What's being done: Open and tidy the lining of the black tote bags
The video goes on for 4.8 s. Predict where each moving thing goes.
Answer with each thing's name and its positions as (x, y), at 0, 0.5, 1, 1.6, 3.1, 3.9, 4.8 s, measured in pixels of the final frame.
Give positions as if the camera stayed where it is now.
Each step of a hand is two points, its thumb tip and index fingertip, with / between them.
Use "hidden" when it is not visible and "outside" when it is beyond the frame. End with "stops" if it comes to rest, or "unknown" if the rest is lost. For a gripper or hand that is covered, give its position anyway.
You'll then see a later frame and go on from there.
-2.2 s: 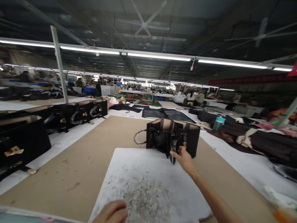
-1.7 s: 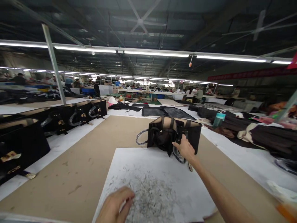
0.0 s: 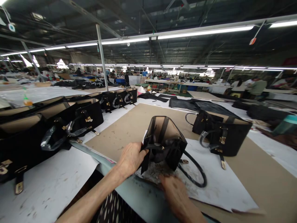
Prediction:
black tote bag: (163, 146) (161, 149) (162, 160) (162, 163) (157, 165) stops
left hand: (145, 150)/(142, 154) (143, 166)/(140, 171) unknown

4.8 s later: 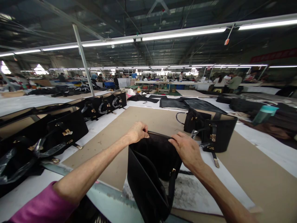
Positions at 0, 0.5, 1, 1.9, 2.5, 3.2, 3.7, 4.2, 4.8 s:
black tote bag: (153, 172) (153, 171) (153, 171) (153, 173) (164, 189) (174, 191) (174, 184) (174, 184) (172, 182)
left hand: (149, 137)/(146, 136) (147, 134)/(146, 136) (145, 134)/(147, 134) (144, 133)/(145, 130) (153, 148)/(147, 133) (159, 146)/(160, 145) (160, 144)/(160, 144) (160, 143)/(159, 145) (158, 138)/(157, 135)
right hand: (170, 139)/(173, 142) (167, 137)/(170, 141) (161, 135)/(164, 139) (147, 134)/(149, 135) (166, 141)/(170, 146) (169, 145)/(169, 143) (168, 143)/(170, 142) (166, 140)/(171, 144) (165, 135)/(169, 141)

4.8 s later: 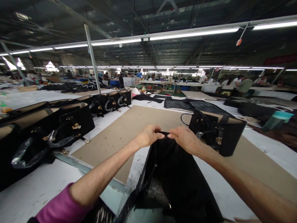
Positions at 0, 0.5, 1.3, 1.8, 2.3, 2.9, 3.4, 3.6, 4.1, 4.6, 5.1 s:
black tote bag: (175, 178) (172, 172) (165, 176) (167, 173) (167, 172) (166, 171) (169, 172) (175, 174) stops
left hand: (164, 136)/(162, 133) (145, 159)/(147, 153) (143, 151)/(147, 149) (144, 148)/(147, 148) (144, 149)/(148, 150) (144, 149)/(148, 151) (157, 143)/(157, 145) (157, 144)/(157, 148) (157, 146)/(156, 149) (157, 147)/(156, 150) (160, 149)/(157, 146)
right hand: (170, 134)/(174, 140) (191, 145)/(198, 153) (170, 148)/(165, 142) (158, 146)/(162, 153) (161, 145)/(162, 144) (160, 143)/(159, 145) (164, 141)/(163, 138) (175, 144)/(173, 136) (174, 144)/(176, 146) (173, 140)/(176, 145) (174, 140)/(176, 145)

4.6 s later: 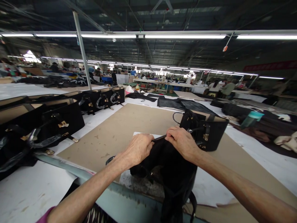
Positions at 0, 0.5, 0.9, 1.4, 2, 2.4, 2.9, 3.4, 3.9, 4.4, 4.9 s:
left hand: (152, 144)/(151, 147) (155, 146)/(151, 143) (152, 142)/(149, 144) (152, 141)/(149, 143) (154, 140)/(149, 145) (156, 139)/(151, 143) (164, 141)/(171, 139) (162, 144)/(165, 145) (167, 143)/(164, 147) stops
right hand: (167, 137)/(170, 141) (168, 136)/(169, 141) (167, 141)/(168, 145) (168, 142)/(169, 147) (167, 135)/(170, 141) (167, 134)/(169, 139) (184, 146)/(181, 144) (181, 146)/(181, 148) (172, 145)/(175, 145) (169, 144)/(169, 144) (166, 141)/(170, 146)

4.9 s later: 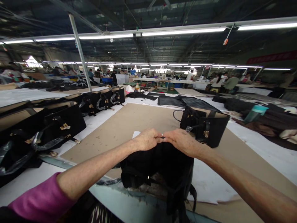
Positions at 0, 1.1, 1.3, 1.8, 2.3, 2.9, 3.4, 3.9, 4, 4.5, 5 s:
black tote bag: (160, 168) (161, 169) (158, 174) (159, 160) (160, 150) (165, 137) (150, 157) (150, 157) (149, 157) (154, 158) (152, 157)
left hand: (164, 141)/(161, 146) (126, 153)/(129, 160) (126, 154)/(131, 157) (108, 153)/(112, 140) (137, 150)/(136, 136) (125, 133)/(128, 116) (123, 138)/(131, 123) (147, 136)/(158, 134) (152, 139)/(163, 138) (146, 134)/(145, 138) (147, 132)/(145, 135)
right hand: (164, 139)/(168, 144) (177, 139)/(183, 140) (162, 145)/(160, 135) unknown

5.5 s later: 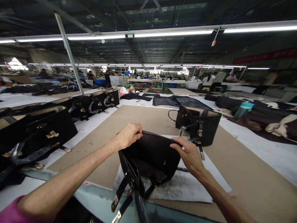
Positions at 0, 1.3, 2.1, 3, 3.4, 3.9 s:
left hand: (142, 135)/(139, 137) (142, 134)/(140, 138) (141, 135)/(141, 137) (136, 135)/(140, 130) (134, 134)/(139, 131) (133, 132)/(140, 127)
right hand: (172, 144)/(170, 141) (170, 143)/(170, 144) (162, 138)/(165, 142) (151, 134)/(155, 138) (144, 133)/(148, 137) (145, 133)/(141, 131)

